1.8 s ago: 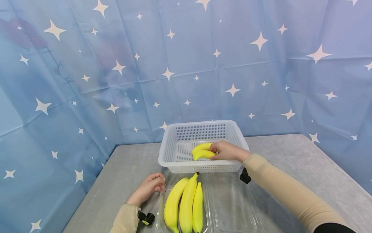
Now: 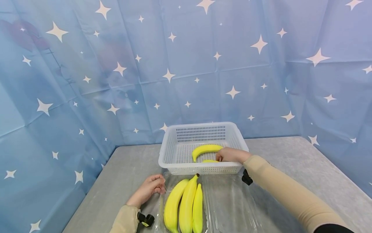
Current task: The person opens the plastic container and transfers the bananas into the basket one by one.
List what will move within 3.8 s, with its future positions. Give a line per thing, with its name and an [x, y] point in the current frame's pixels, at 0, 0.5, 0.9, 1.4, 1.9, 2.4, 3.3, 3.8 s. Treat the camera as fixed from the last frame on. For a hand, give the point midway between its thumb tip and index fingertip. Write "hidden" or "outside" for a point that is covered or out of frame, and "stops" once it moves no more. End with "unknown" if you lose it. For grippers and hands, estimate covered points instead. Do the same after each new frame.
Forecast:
right hand: [222, 164] [223, 164] [223, 164] [220, 162] [217, 155] [216, 150] [200, 176] [191, 199]

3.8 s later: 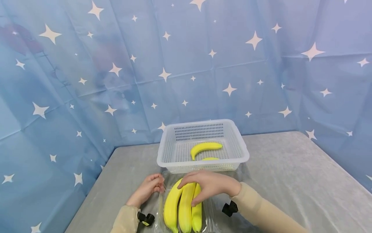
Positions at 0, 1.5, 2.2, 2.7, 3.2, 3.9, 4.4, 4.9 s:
right hand: [189, 197] [188, 206] [188, 206] [187, 204] [187, 203] stops

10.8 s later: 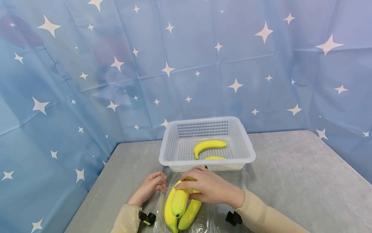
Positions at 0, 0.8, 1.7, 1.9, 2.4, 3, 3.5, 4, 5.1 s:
large yellow banana with dark tips: [185, 190] [186, 185] [189, 180] [189, 179] [192, 175] [196, 169] [198, 167] [198, 164] [201, 154]
right hand: [187, 195] [188, 190] [190, 185] [191, 183] [194, 180] [197, 175] [198, 172] [199, 171] [201, 161]

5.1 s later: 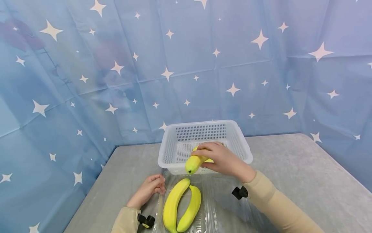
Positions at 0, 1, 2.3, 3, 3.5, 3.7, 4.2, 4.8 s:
large yellow banana with dark tips: [201, 155] [200, 150] [199, 140] [201, 137] [200, 133] [201, 132] [200, 130] [199, 129]
right hand: [201, 162] [201, 154] [199, 144] [202, 141] [201, 137] [201, 136] [200, 134] [198, 132]

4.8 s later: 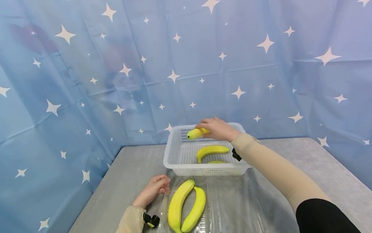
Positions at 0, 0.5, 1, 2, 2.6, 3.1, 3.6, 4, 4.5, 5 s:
large yellow banana with dark tips: [204, 131] [199, 131] [197, 133] [195, 139] [194, 142] [194, 143] [195, 138] [195, 138] [195, 140] [195, 143]
right hand: [203, 134] [199, 134] [197, 135] [196, 142] [196, 145] [195, 145] [196, 141] [196, 141] [196, 143] [197, 145]

